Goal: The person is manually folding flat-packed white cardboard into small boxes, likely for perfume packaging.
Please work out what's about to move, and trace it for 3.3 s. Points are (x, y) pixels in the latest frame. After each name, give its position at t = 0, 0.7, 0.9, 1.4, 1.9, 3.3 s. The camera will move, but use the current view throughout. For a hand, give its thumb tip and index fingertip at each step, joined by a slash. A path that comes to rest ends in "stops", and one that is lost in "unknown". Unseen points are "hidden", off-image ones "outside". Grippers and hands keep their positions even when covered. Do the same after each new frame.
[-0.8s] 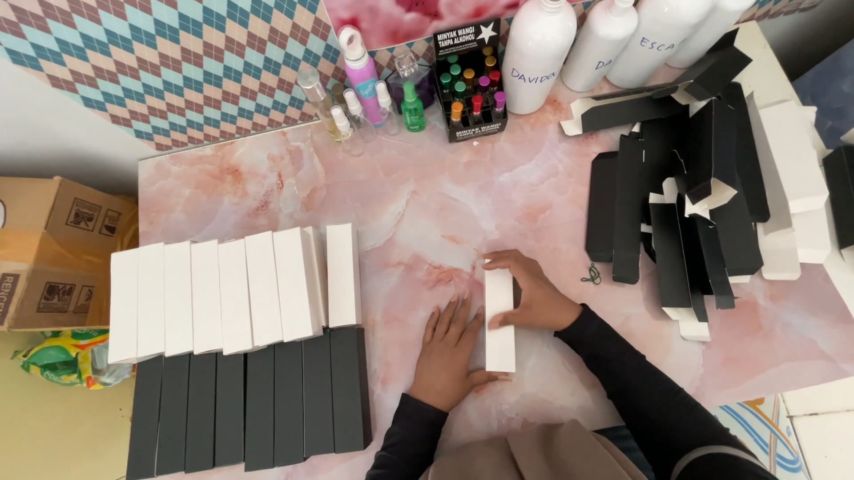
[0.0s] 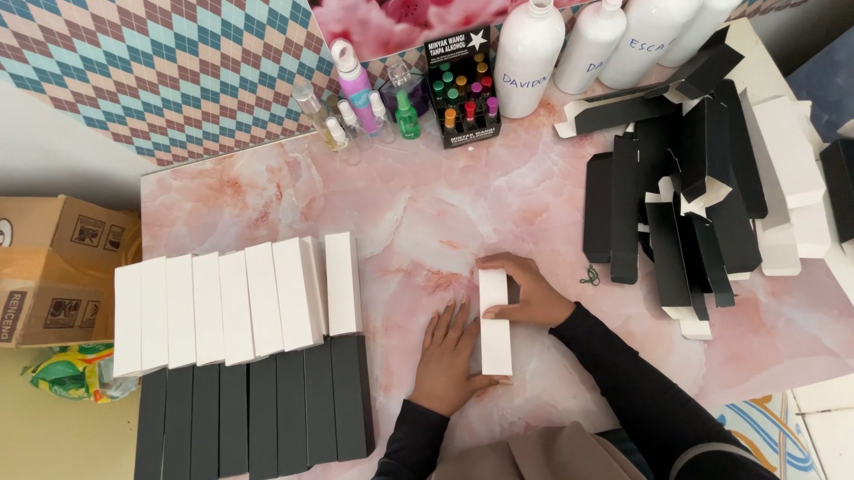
white folded cardboard box: (495, 321) (494, 310) (494, 311) (498, 312) (497, 315) (332, 283)
left hand: (510, 380)/(482, 312) (501, 368)/(478, 311) (504, 371)/(488, 315) (501, 370)/(479, 311) (503, 375)/(495, 323) (338, 339)/(333, 307)
right hand: (484, 315)/(477, 265) (486, 309)/(484, 251) (489, 274)/(486, 247) (495, 303)/(492, 253) (508, 251)/(504, 245) (330, 262)/(331, 229)

